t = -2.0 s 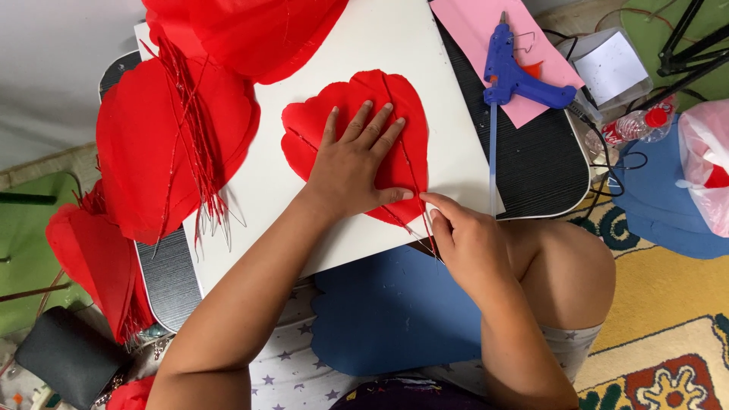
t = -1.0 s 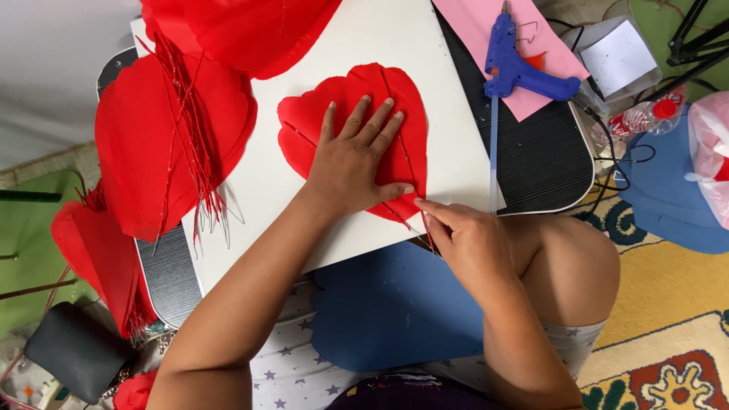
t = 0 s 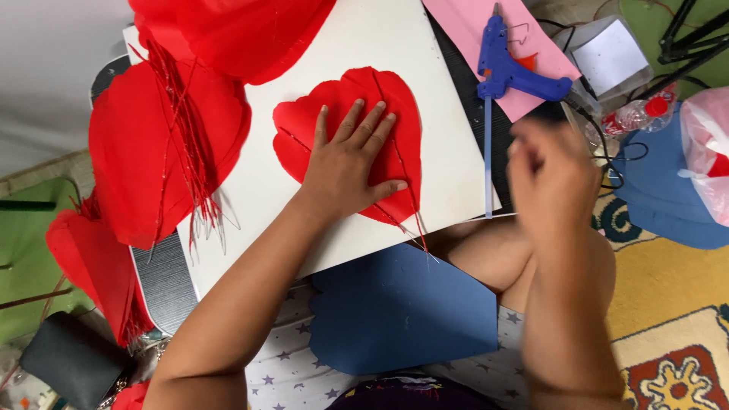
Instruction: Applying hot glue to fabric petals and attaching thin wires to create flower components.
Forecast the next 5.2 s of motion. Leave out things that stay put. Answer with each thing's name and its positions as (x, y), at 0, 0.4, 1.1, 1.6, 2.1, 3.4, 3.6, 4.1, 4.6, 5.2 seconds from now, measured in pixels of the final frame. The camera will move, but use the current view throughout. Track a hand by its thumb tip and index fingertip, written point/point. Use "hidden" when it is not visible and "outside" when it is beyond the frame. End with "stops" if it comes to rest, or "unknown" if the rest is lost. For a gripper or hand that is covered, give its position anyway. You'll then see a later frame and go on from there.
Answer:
blue hot glue gun: (501, 67) (500, 64) (643, 25) (464, 85) (439, 75) (431, 75) (431, 73) (432, 76) (430, 72) (436, 82)
left hand: (407, 185)/(392, 114) (404, 184)/(386, 111) (402, 192)/(380, 110) (392, 172)/(373, 107) (386, 176)/(371, 110) unknown
right hand: (516, 146)/(516, 130) (537, 88)/(536, 52) (598, 90)/(650, 49) (463, 110)/(445, 114) (427, 89)/(422, 112) (417, 93)/(420, 116) (418, 93)/(421, 116) (417, 97)/(422, 121) (416, 93)/(422, 115) (422, 106)/(428, 127)

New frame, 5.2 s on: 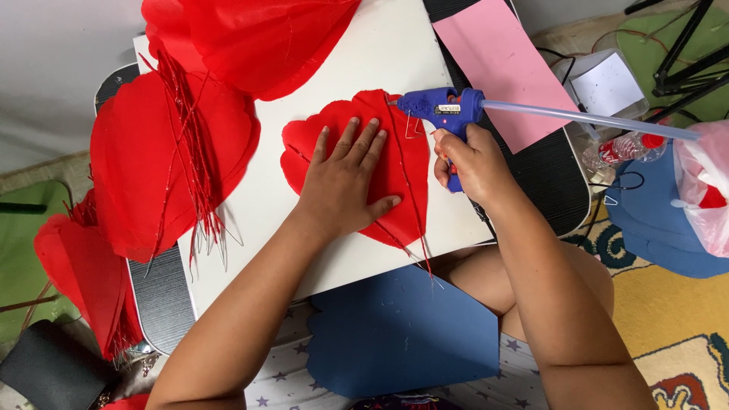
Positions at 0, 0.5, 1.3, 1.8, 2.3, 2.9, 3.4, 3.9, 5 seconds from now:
blue hot glue gun: (449, 110) (450, 107) (450, 115) (453, 115) (453, 120) (457, 127) (459, 127) (458, 127) (462, 141)
right hand: (434, 133)/(439, 153) (437, 125)/(428, 145) (437, 133)/(437, 159) (438, 136)/(442, 163) (438, 143)/(444, 168) (442, 150)/(448, 176) (447, 146)/(438, 161) (444, 148)/(443, 171) (448, 164)/(455, 188)

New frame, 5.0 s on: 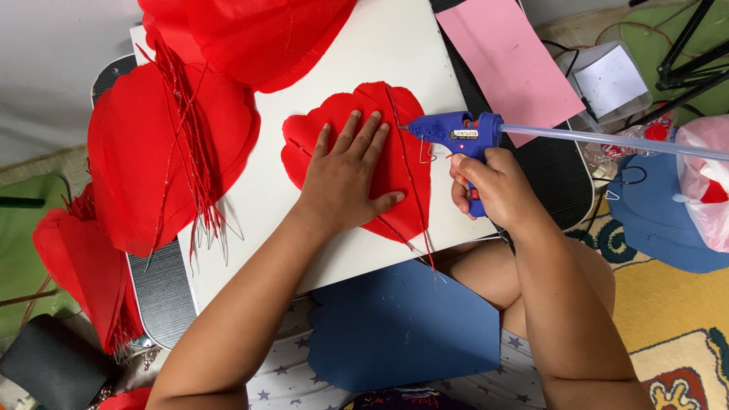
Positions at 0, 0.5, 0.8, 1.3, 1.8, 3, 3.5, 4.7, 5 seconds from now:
blue hot glue gun: (465, 134) (468, 142) (469, 144) (471, 151) (480, 154) (476, 153) (475, 156) (482, 173) (482, 177)
right hand: (451, 158)/(457, 182) (455, 164)/(462, 189) (456, 166)/(467, 191) (458, 172)/(473, 200) (467, 173)/(465, 192) (462, 175)/(467, 200) (463, 180)/(469, 205) (472, 203)/(484, 226) (475, 209)/(488, 232)

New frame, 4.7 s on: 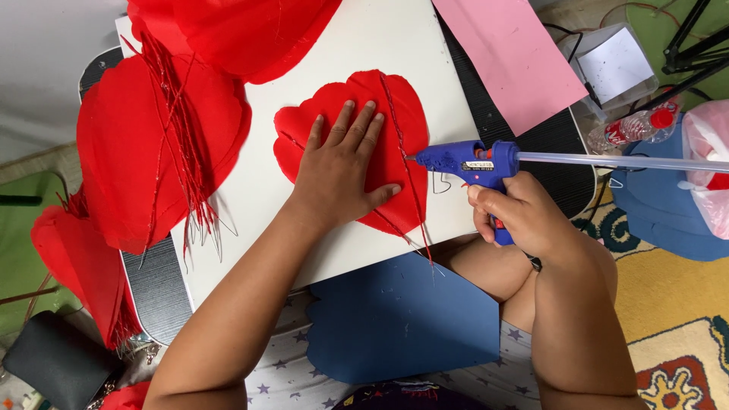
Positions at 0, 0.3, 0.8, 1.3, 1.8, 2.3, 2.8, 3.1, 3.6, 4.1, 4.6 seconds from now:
blue hot glue gun: (478, 164) (479, 168) (491, 171) (485, 169) (486, 178) (490, 188) (499, 197) (504, 210) (491, 215) (490, 216) (495, 224)
right hand: (469, 195)/(481, 218) (471, 201)/(485, 225) (487, 201)/(468, 203) (474, 195)/(476, 215) (477, 208)/(487, 239) (483, 217)/(497, 239) (498, 227)/(482, 230) (487, 234)/(480, 242) (478, 231)/(473, 247) (477, 231)/(478, 254) (480, 242)/(488, 265)

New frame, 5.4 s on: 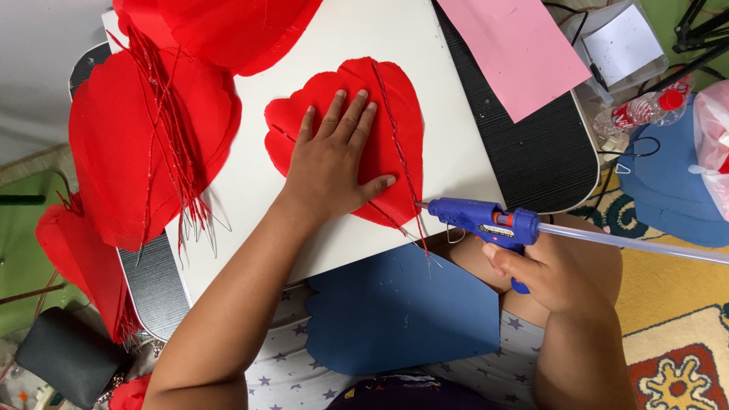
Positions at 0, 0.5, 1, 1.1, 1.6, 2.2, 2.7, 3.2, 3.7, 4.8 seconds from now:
blue hot glue gun: (494, 224) (497, 230) (458, 216) (450, 201) (527, 49) (532, 54) stops
right hand: (490, 247)/(500, 268) (494, 252)/(505, 258) (464, 238)/(472, 211) (471, 218)/(469, 192) (554, 75)/(550, 35) (437, 208)/(434, 208) (417, 231)/(417, 230) (420, 229)/(420, 225) (426, 229)/(426, 225) (428, 224)/(425, 217)

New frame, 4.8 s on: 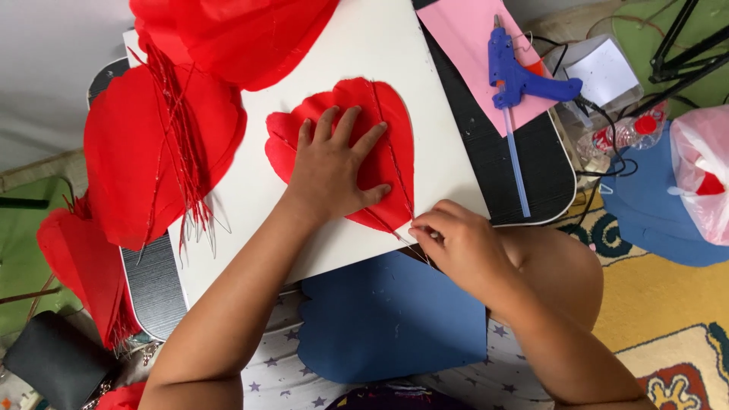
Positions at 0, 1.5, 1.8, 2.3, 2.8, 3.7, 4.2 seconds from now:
left hand: (383, 189)/(381, 126) (383, 191)/(377, 126) (382, 192)/(376, 125) (372, 172)/(358, 89) (362, 132)/(373, 62) (369, 137)/(375, 76) (362, 125)/(377, 71)
right hand: (417, 228)/(415, 220) (386, 88)/(370, 92) (383, 86)/(370, 88) (384, 96)/(379, 92) (389, 93)/(385, 93) stops

